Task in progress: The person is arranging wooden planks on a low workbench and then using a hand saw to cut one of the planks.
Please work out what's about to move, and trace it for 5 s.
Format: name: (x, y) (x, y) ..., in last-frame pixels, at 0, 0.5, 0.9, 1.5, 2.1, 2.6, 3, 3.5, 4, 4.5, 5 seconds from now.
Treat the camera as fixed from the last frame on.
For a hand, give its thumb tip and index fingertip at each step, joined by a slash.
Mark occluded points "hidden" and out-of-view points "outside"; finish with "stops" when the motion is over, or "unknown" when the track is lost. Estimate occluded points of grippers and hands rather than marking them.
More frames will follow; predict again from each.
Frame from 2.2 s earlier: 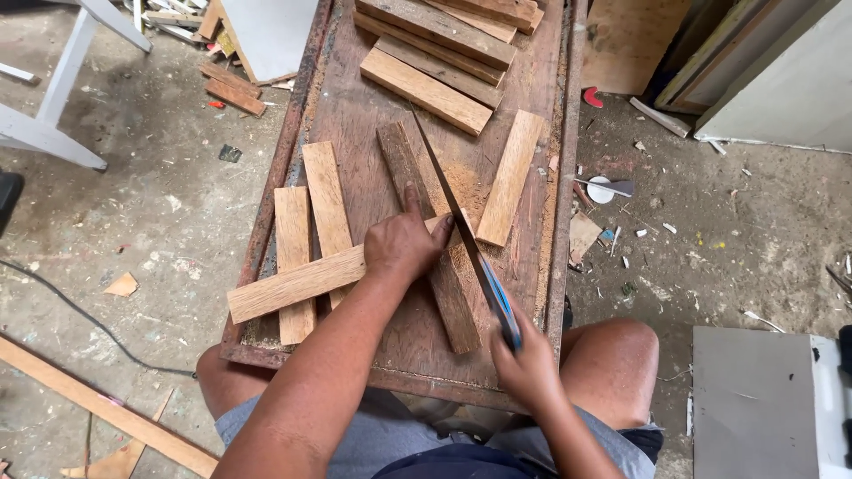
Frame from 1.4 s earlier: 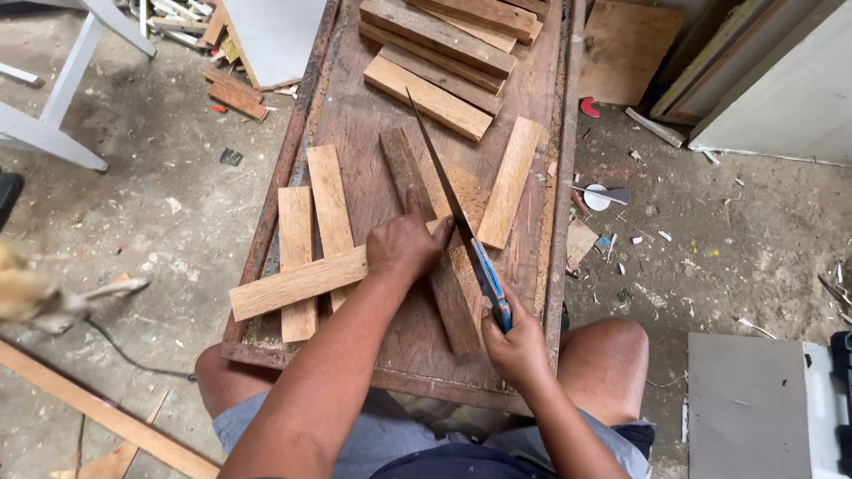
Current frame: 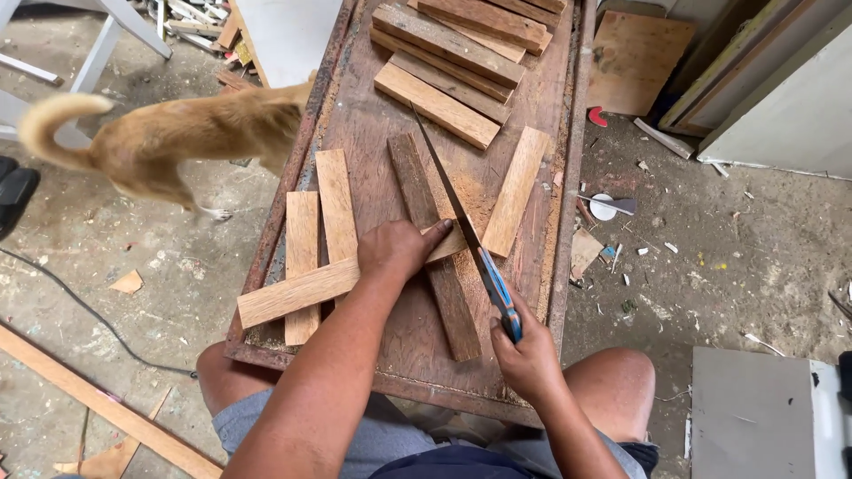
hand saw with blue and black handle: (473, 243) (484, 264) (520, 358) (513, 339) (494, 302) (469, 233) (514, 339) (523, 354) (488, 275) (476, 243) (495, 285)
right hand: (498, 331)/(504, 289) (517, 364)/(521, 322) (545, 442)/(551, 395) (549, 445)/(553, 399) (529, 410)/(536, 366) (499, 331)/(503, 288) (547, 435)/(549, 391) (544, 439)/(551, 394) (519, 381)/(525, 336) (504, 332)/(506, 295) (526, 381)/(533, 341)

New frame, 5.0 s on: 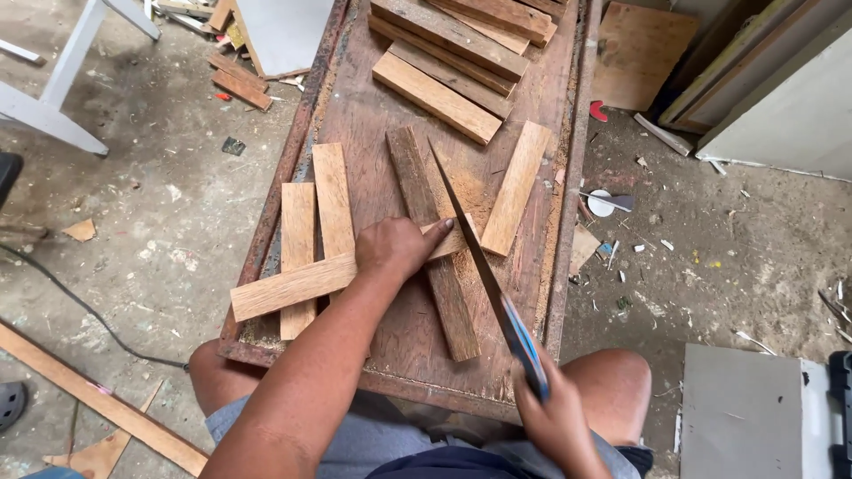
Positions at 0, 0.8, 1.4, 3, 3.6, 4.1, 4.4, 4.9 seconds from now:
hand saw with blue and black handle: (491, 285) (471, 240) (472, 233) (515, 347) (504, 315) (471, 242) (522, 359) (505, 318)
right hand: (520, 382)/(528, 341) (498, 334)/(502, 293) (501, 333)/(504, 296) (552, 449)/(556, 409) (535, 427)/(542, 388) (499, 339)/(499, 316) (534, 421)/(540, 387) (532, 425)/(539, 391)

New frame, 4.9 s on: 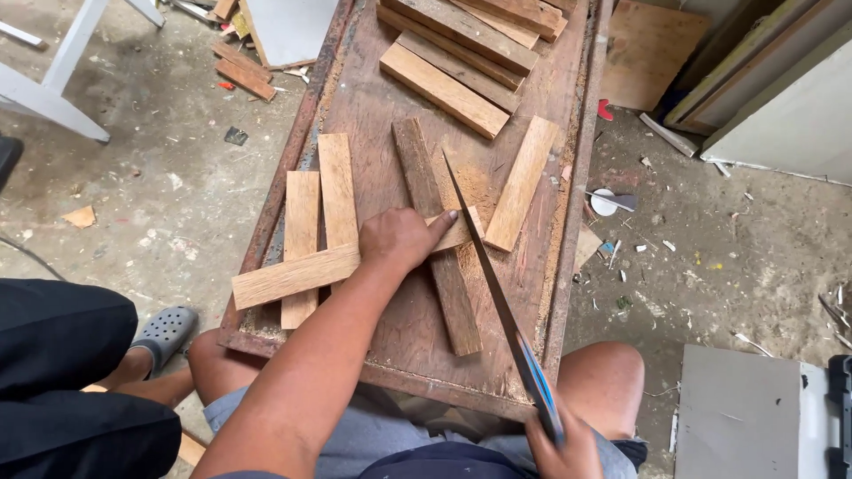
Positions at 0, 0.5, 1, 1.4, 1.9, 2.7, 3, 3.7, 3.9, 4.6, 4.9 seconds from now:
hand saw with blue and black handle: (507, 315) (477, 238) (487, 250) (526, 364) (501, 296) (525, 353) (479, 239) (480, 225) (513, 328) (526, 363) (485, 253)
right hand: (532, 421)/(540, 387) (501, 341)/(500, 333) (507, 345)/(508, 319) (552, 457)/(556, 416) (526, 401)/(532, 360) (553, 463)/(559, 416) (504, 335)/(502, 316) (501, 318)/(503, 304) (541, 432)/(545, 397) (543, 450)/(552, 413) (508, 345)/(507, 334)

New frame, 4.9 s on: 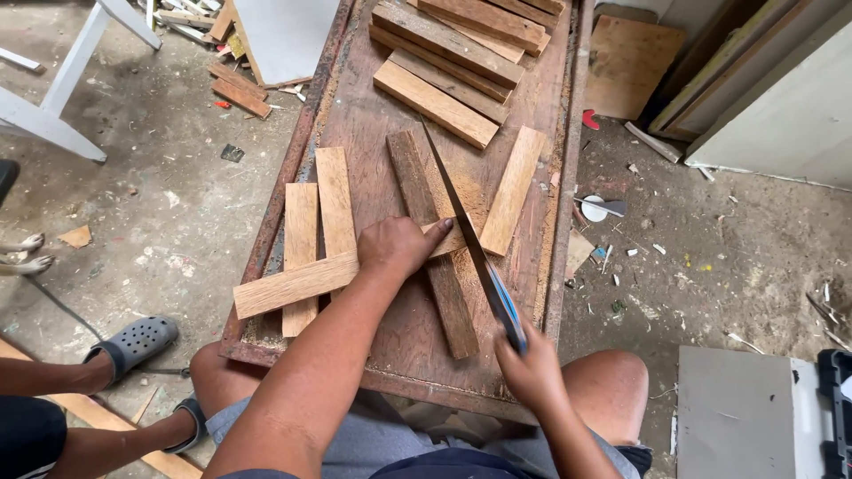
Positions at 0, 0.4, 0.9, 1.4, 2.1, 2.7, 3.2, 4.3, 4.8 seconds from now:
hand saw with blue and black handle: (477, 254) (527, 363) (499, 312) (467, 229) (502, 332) (477, 265) (463, 233) (512, 354) (519, 370)
left hand: (450, 220)/(406, 256) (453, 221)/(415, 244) (446, 214)/(404, 253) (449, 218)/(419, 231) (445, 215)/(403, 255) (447, 214)/(404, 253) (448, 214)/(403, 251) (447, 222)/(408, 254) (449, 219)/(405, 258)
right hand: (502, 345)/(500, 333) (532, 414)/(535, 385) (529, 418)/(534, 386) (492, 323)/(490, 297) (527, 432)/(536, 390) (505, 357)/(507, 336) (492, 327)/(496, 299) (530, 437)/(540, 407) (531, 437)/(540, 402)

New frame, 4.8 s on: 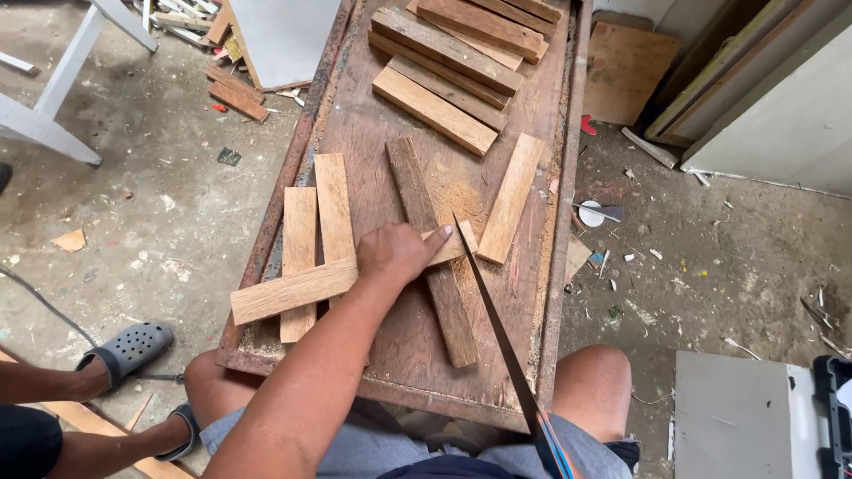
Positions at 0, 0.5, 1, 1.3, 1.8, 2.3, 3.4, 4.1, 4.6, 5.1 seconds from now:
hand saw with blue and black handle: (518, 379) (483, 292) (474, 255) (470, 243) (471, 240) (503, 331) (506, 343) (504, 345) (473, 266) (476, 272)
right hand: (530, 446)/(539, 412) (508, 393)/(514, 362) (495, 347)/(503, 316) (485, 336)/(491, 296) (483, 329)/(492, 291) (522, 435)/(530, 390) (530, 451)/(542, 403) (527, 447)/(542, 409) (497, 364)/(504, 326) (497, 365)/(505, 333)

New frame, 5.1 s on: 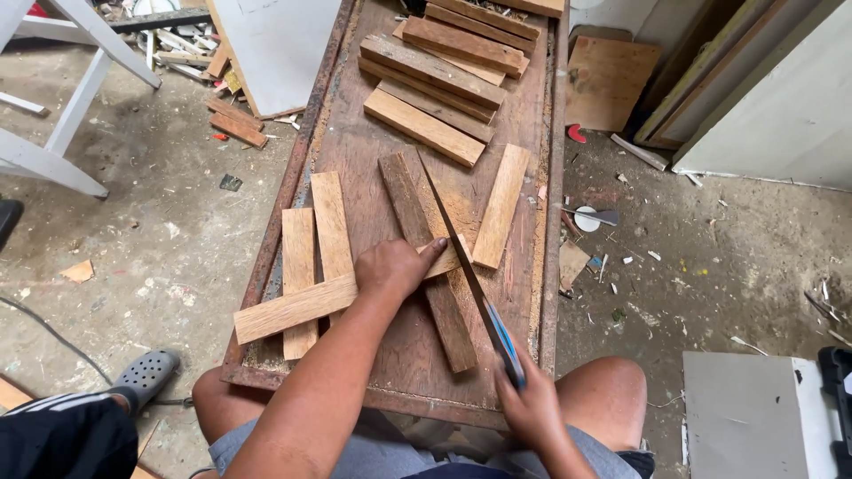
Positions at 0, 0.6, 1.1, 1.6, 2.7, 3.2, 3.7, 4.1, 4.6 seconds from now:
hand saw with blue and black handle: (474, 282) (491, 322) (511, 370) (489, 324) (457, 247) (468, 268) (463, 250) (515, 369) (507, 354)
right hand: (500, 374)/(506, 341) (520, 421)/(528, 382) (547, 474)/(546, 421) (518, 426)/(527, 384) (489, 344)/(494, 308) (487, 351)/(491, 313) (485, 349)/(492, 309) (520, 419)/(528, 381) (541, 457)/(549, 417)

